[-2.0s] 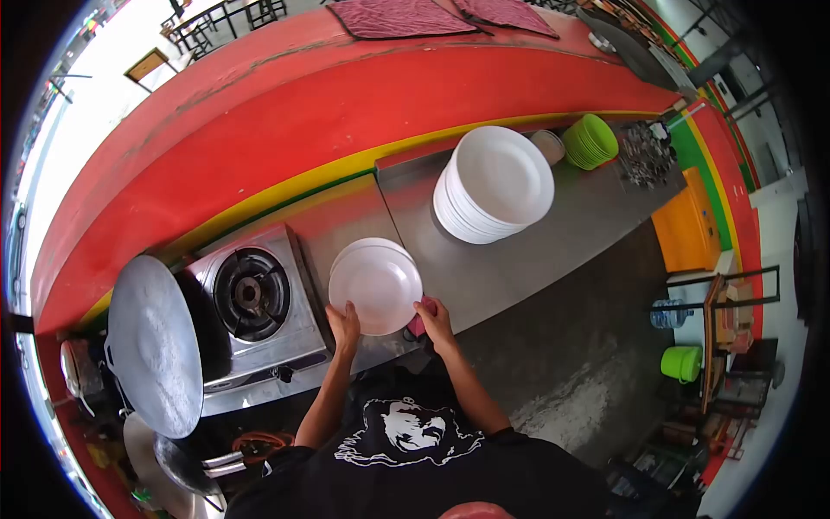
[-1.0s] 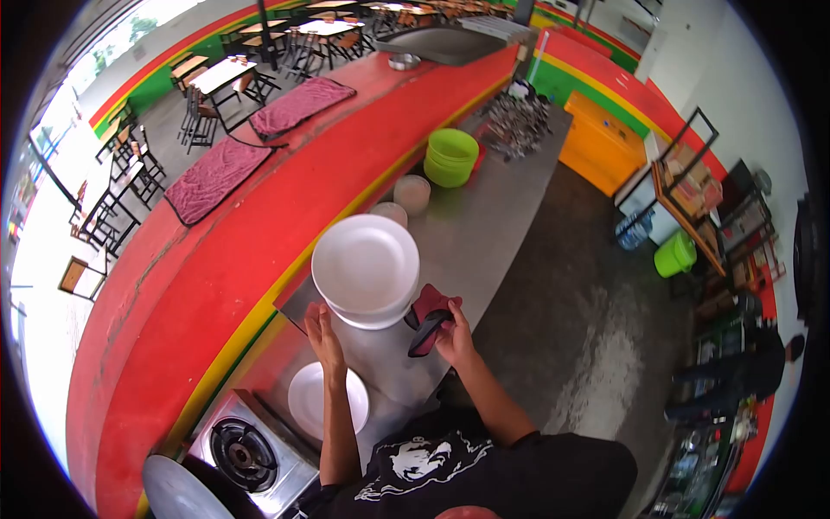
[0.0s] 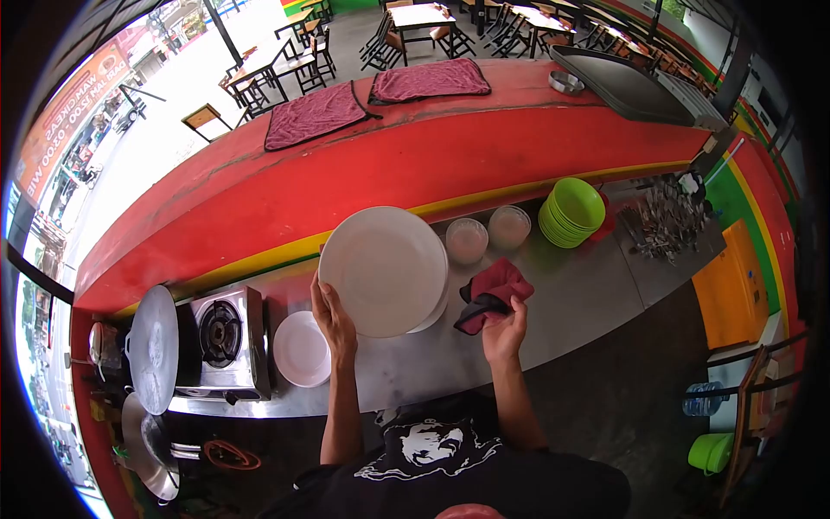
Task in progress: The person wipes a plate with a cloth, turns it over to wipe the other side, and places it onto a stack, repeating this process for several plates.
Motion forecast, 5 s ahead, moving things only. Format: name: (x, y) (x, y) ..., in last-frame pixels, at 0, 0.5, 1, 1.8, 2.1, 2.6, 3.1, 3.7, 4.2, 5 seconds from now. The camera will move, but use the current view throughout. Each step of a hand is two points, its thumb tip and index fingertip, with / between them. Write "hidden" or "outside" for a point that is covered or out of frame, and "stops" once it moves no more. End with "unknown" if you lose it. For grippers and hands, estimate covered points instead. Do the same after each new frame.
white plate: (383, 271) (440, 310) (429, 334) (316, 468) (304, 470) (330, 503) (341, 496) (350, 488) (331, 481) (365, 493)
pink and black cloth: (494, 293) (436, 287) (446, 351) (355, 450) (329, 483) (344, 480) (400, 484) (323, 495) (382, 479) (355, 468)
left hand: (325, 283)/(326, 266) (375, 302)/(382, 290) (362, 340)/(367, 319) (271, 474)/(274, 451) (262, 478)/(265, 454) (282, 501)/(287, 479) (286, 494)/(295, 472) (292, 485)/(303, 467) (274, 477)/(287, 457) (305, 484)/(322, 472)
right hand: (517, 297)/(510, 284) (409, 319)/(418, 275) (417, 375)/(439, 337) (334, 458)/(340, 430) (328, 503)/(314, 479) (329, 478)/(328, 468) (396, 467)/(411, 458) (320, 512)/(306, 493) (388, 493)/(363, 481) (345, 479)/(337, 456)

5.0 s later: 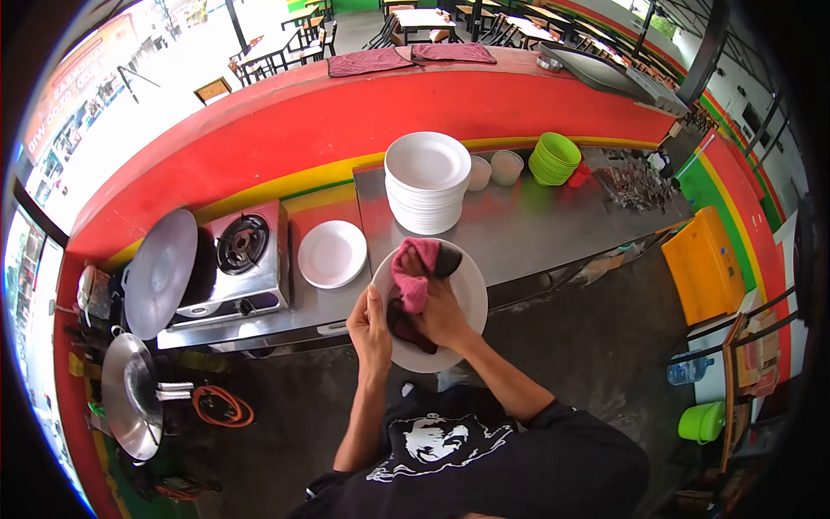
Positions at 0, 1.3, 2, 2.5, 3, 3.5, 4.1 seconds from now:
white plate: (429, 305) (405, 335) (425, 323) (427, 334) (410, 335) (427, 315) (441, 343)
pink and black cloth: (419, 279) (419, 329) (404, 336) (453, 298) (509, 293) (495, 311) (436, 329)
left hand: (372, 289)/(386, 284) (354, 323)/(365, 318) (366, 315)/(380, 309) (381, 316)/(389, 308) (347, 315)/(364, 310) (353, 341)/(382, 327) (418, 336)/(425, 342)
right hand: (403, 305)/(404, 261) (402, 355)/(405, 312) (389, 384)/(386, 331) (440, 297)/(448, 274) (533, 302)/(509, 289) (498, 292)/(487, 296) (407, 353)/(416, 312)

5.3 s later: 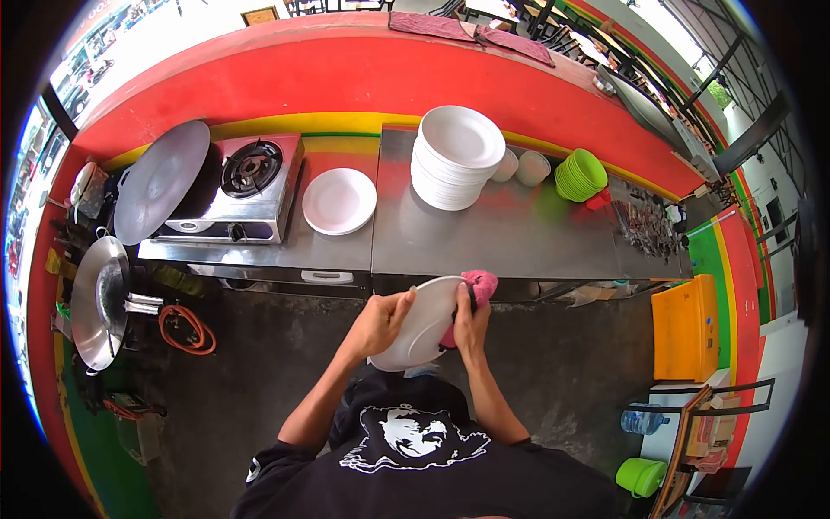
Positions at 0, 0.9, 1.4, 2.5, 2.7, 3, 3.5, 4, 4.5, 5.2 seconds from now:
white plate: (416, 323) (423, 288) (416, 285) (405, 316) (404, 287) (401, 258) (397, 297) (405, 298) (368, 270) (403, 270)
pink and black cloth: (473, 296) (475, 286) (426, 320) (424, 285) (462, 267) (426, 307) (461, 296) (408, 294) (396, 306) (448, 277)
left hand: (413, 290)/(410, 308) (372, 314)/(376, 330) (368, 359)/(391, 320) (399, 296)/(398, 305) (364, 282)/(365, 302) (341, 309)/(368, 311) (344, 273)/(368, 284) (364, 281)/(374, 304) (320, 272)/(340, 291) (376, 271)/(370, 296)
right hand: (463, 285)/(460, 287) (486, 263)/(473, 259) (445, 280)/(420, 279) (401, 294)/(409, 264) (460, 260)/(449, 242) (444, 282)/(423, 274) (457, 279)/(451, 278) (371, 324)/(386, 279) (374, 316)/(400, 275) (452, 256)/(440, 252)

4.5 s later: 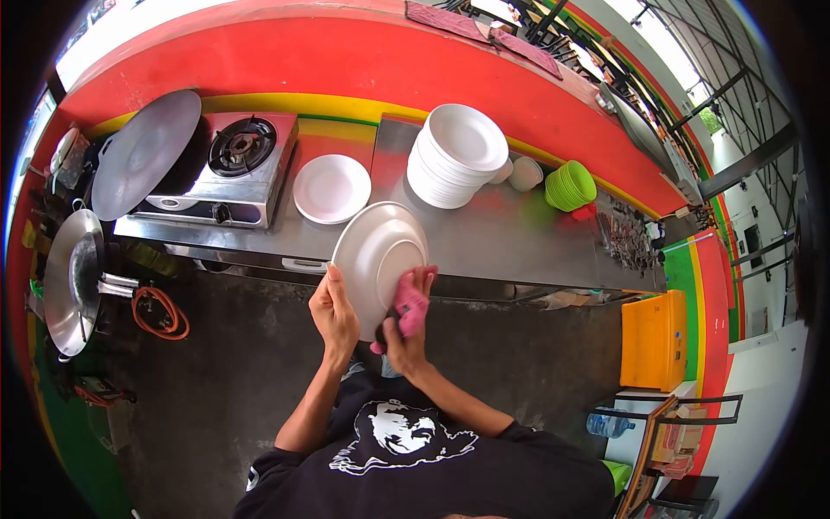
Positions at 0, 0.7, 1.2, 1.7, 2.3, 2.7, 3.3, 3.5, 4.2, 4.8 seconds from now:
white plate: (381, 270) (414, 277) (399, 272) (367, 239) (336, 212) (331, 200) (332, 195) stops
pink and black cloth: (406, 308) (446, 277) (435, 261) (421, 222) (383, 200) (375, 198) (374, 200) (374, 201) (383, 219) (492, 202)
left hand: (330, 268)/(348, 289) (388, 270)/(378, 295) (371, 230)/(364, 235) (334, 234)/(332, 245) (303, 208)/(297, 217) (300, 190)/(295, 203) (301, 181)/(304, 203) (302, 182)/(305, 204) (299, 184)/(287, 195) (413, 132)/(403, 133)
right hand: (383, 317)/(411, 276) (453, 257)/(439, 251) (433, 254)/(421, 254) (407, 223)/(411, 224) (371, 196)/(378, 189) (362, 192)/(374, 190) (361, 190)/(375, 193) (362, 190)/(377, 190) (382, 203)/(383, 212) (507, 202)/(502, 197)

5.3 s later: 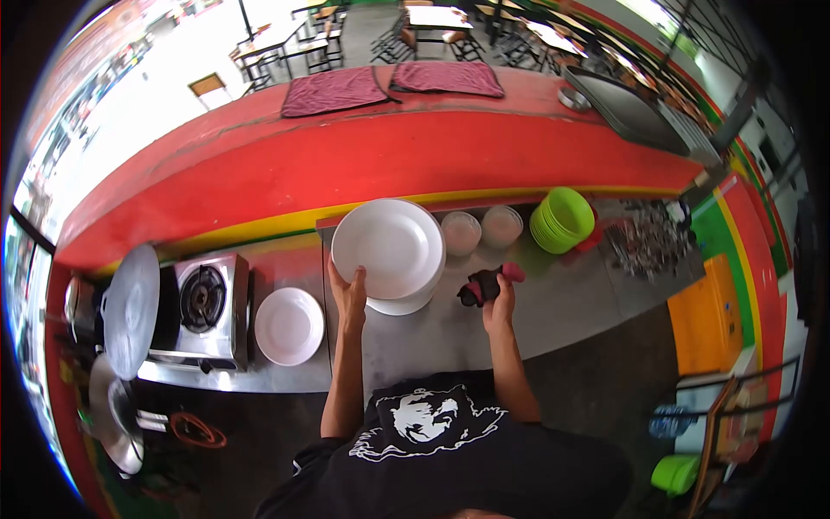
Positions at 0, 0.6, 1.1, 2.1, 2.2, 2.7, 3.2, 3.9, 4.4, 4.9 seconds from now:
white plate: (388, 249) (371, 254) (396, 253) (428, 254) (433, 253) (460, 272) (444, 254) (441, 269) (437, 272) (452, 309)
pink and black cloth: (488, 284) (498, 213) (434, 246) (447, 269) (433, 279) (458, 256) (472, 265) (422, 274) (475, 249) (483, 279)
left hand: (363, 266)/(338, 248) (316, 266)/(325, 250) (338, 252)/(345, 239) (379, 251)/(382, 238) (383, 249)/(386, 235) (417, 272)/(418, 255) (392, 256)/(393, 238) (388, 253)/(397, 255) (390, 262)/(391, 253) (429, 283)/(435, 272)
right hand: (501, 275)/(499, 268) (508, 221)/(514, 189) (422, 263)/(430, 227) (431, 282)/(466, 246) (420, 295)/(453, 257) (414, 274)/(452, 241) (444, 273)/(479, 237) (392, 296)/(420, 246) (462, 251)/(506, 225) (464, 275)/(492, 238)

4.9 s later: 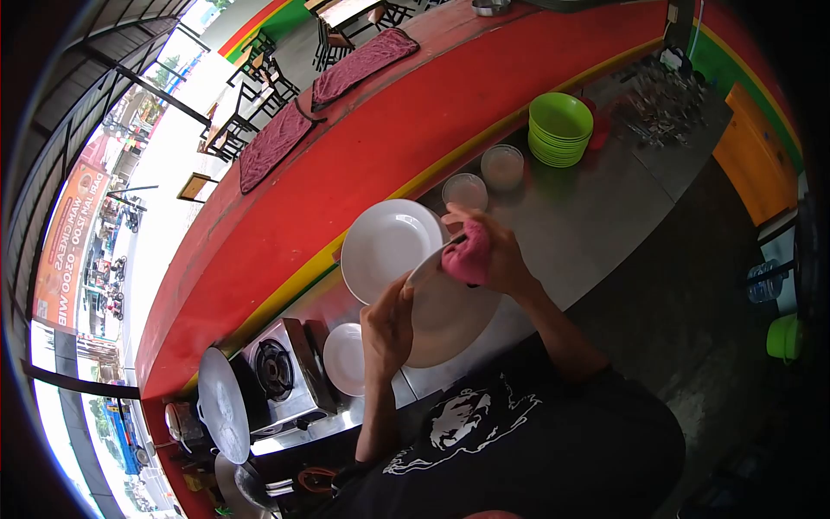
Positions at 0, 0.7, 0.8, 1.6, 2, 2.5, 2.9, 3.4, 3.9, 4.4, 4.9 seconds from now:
white plate: (449, 301) (410, 259) (417, 252) (436, 301) (407, 267) (421, 279) (419, 265) (400, 270) (447, 285) (411, 273) (430, 297)
pink and black cloth: (468, 254) (486, 247) (488, 245) (441, 255) (420, 311) (492, 216) (402, 285) (438, 262) (419, 251) (427, 298) (447, 239)
left hand: (406, 290)/(410, 274) (356, 297)/(356, 269) (368, 307)/(363, 277) (396, 275)/(413, 271) (344, 275)/(379, 285) (353, 279)/(381, 297) (353, 273)/(385, 267) (339, 282)/(370, 293) (389, 276)/(408, 265) (351, 287)/(379, 305) (395, 299)/(406, 284)
right hand: (447, 259)/(455, 207) (454, 247)/(455, 230) (459, 243)/(460, 227) (413, 291)/(418, 210) (409, 361)/(391, 290) (466, 218)/(506, 171) (391, 328)/(381, 265) (429, 279)/(444, 219) (411, 299)/(408, 207) (415, 334)/(401, 286) (433, 244)/(452, 187)

